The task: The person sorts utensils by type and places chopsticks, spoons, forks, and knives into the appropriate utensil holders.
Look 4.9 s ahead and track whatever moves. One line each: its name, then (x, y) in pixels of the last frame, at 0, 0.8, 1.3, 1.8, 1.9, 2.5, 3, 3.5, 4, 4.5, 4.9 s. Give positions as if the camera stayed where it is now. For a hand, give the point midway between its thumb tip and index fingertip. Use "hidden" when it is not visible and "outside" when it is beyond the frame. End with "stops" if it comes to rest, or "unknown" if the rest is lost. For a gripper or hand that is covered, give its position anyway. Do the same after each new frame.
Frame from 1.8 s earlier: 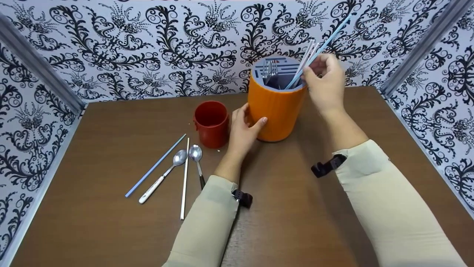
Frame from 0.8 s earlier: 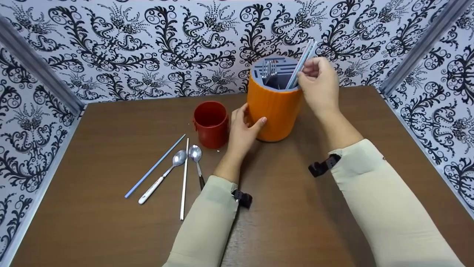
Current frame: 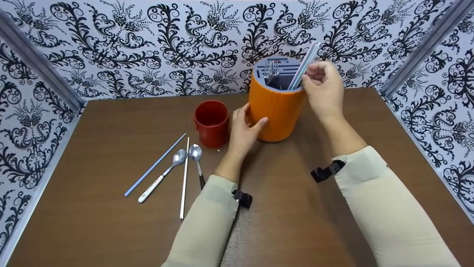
right hand: (307, 74) (309, 94) (303, 112) (302, 118) (301, 118) (301, 118) (303, 117) (295, 118) (290, 117) stops

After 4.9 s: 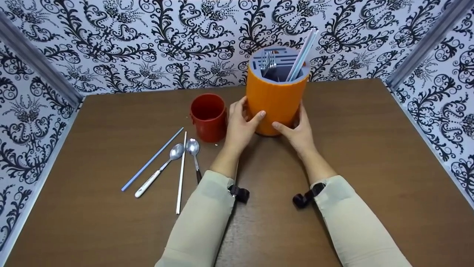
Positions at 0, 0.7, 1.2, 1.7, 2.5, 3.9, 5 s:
pale green chopstick: hidden hidden (235, 182) (235, 182) (238, 177) (254, 174) (253, 78)
left hand: (257, 105) (261, 109) (255, 119) (251, 150) (240, 172) (257, 174) (260, 85)

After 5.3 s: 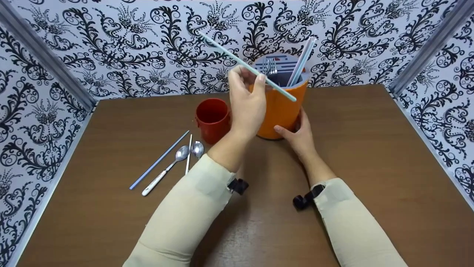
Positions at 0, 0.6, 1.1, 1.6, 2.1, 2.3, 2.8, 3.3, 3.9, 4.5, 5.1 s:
pale green chopstick: (248, 67) (264, 54) (288, 53) (308, 50) (312, 50) (312, 51) (308, 63) stops
left hand: (260, 75) (273, 61) (293, 70) (302, 72) (302, 74) (302, 75) (302, 74) (303, 79) (298, 93) (271, 106) (247, 129)

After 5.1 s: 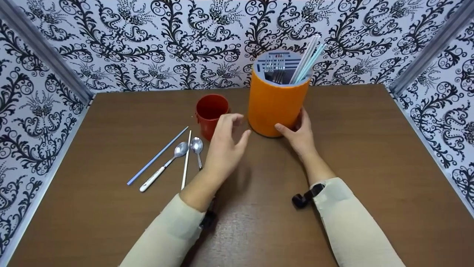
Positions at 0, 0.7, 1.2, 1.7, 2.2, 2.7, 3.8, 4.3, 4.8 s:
large spoon with dark green handle: hidden (220, 182) (220, 182) (220, 182) (221, 181) (220, 182) (221, 178) (218, 159) (213, 148)
left hand: (248, 127) (234, 142) (233, 155) (231, 169) (228, 179) (224, 181) (226, 176) (223, 158) (217, 147)
right hand: (290, 115) (291, 115) (291, 115) (291, 115) (291, 115) (290, 116) (292, 123) (254, 118) (233, 120)

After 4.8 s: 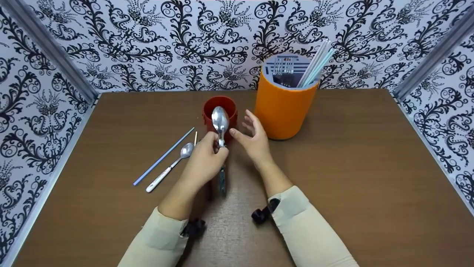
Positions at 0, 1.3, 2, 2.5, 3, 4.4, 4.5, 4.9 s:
large spoon with dark green handle: (221, 149) (218, 131) (212, 112) (198, 105) (191, 107) (206, 117) stops
left hand: (225, 149) (222, 133) (216, 114) (202, 106) (195, 106) (208, 117) stops
right hand: (240, 122) (232, 122) stops

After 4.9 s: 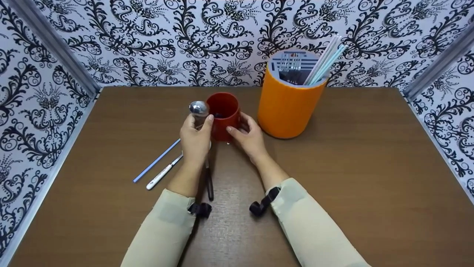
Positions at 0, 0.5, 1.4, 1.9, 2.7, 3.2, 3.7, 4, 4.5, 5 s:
left hand: (211, 117) (212, 120) (218, 136) (214, 149) (210, 169) (207, 172) (209, 174) (210, 175) (210, 172) (209, 164)

